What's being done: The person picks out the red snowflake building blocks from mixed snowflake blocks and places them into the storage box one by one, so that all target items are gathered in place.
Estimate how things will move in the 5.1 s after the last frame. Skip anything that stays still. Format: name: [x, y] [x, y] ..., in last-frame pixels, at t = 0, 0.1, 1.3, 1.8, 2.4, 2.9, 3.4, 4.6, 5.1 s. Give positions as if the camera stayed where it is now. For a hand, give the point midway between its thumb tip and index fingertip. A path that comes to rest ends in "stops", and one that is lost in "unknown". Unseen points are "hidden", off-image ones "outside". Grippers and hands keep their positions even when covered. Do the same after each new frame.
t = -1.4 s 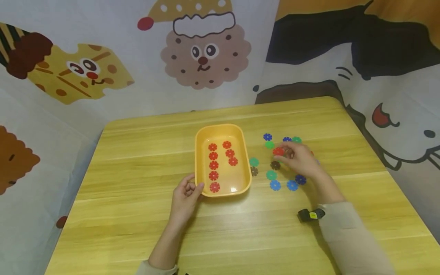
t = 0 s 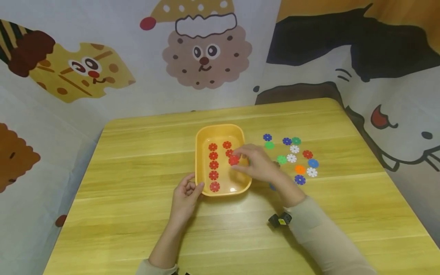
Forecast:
red snowflake block: [234, 159] [233, 161] [232, 171] stops
red snowflake block: [307, 154] [307, 154] [307, 154] [307, 154] [307, 154] [307, 154] [307, 154] [306, 155] [286, 154]
right hand: [233, 162] [231, 164] [244, 151] [260, 150] [278, 150] [297, 149] [306, 153] [303, 157] [284, 156]

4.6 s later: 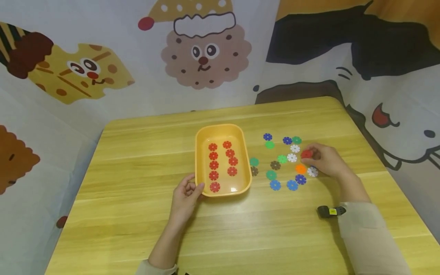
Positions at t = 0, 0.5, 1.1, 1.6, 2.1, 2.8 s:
red snowflake block: [307, 154] [286, 154] [266, 155] [252, 157] [242, 161] [234, 171]
right hand: [304, 157] [284, 156] [264, 159] [250, 160] [240, 163] [233, 177]

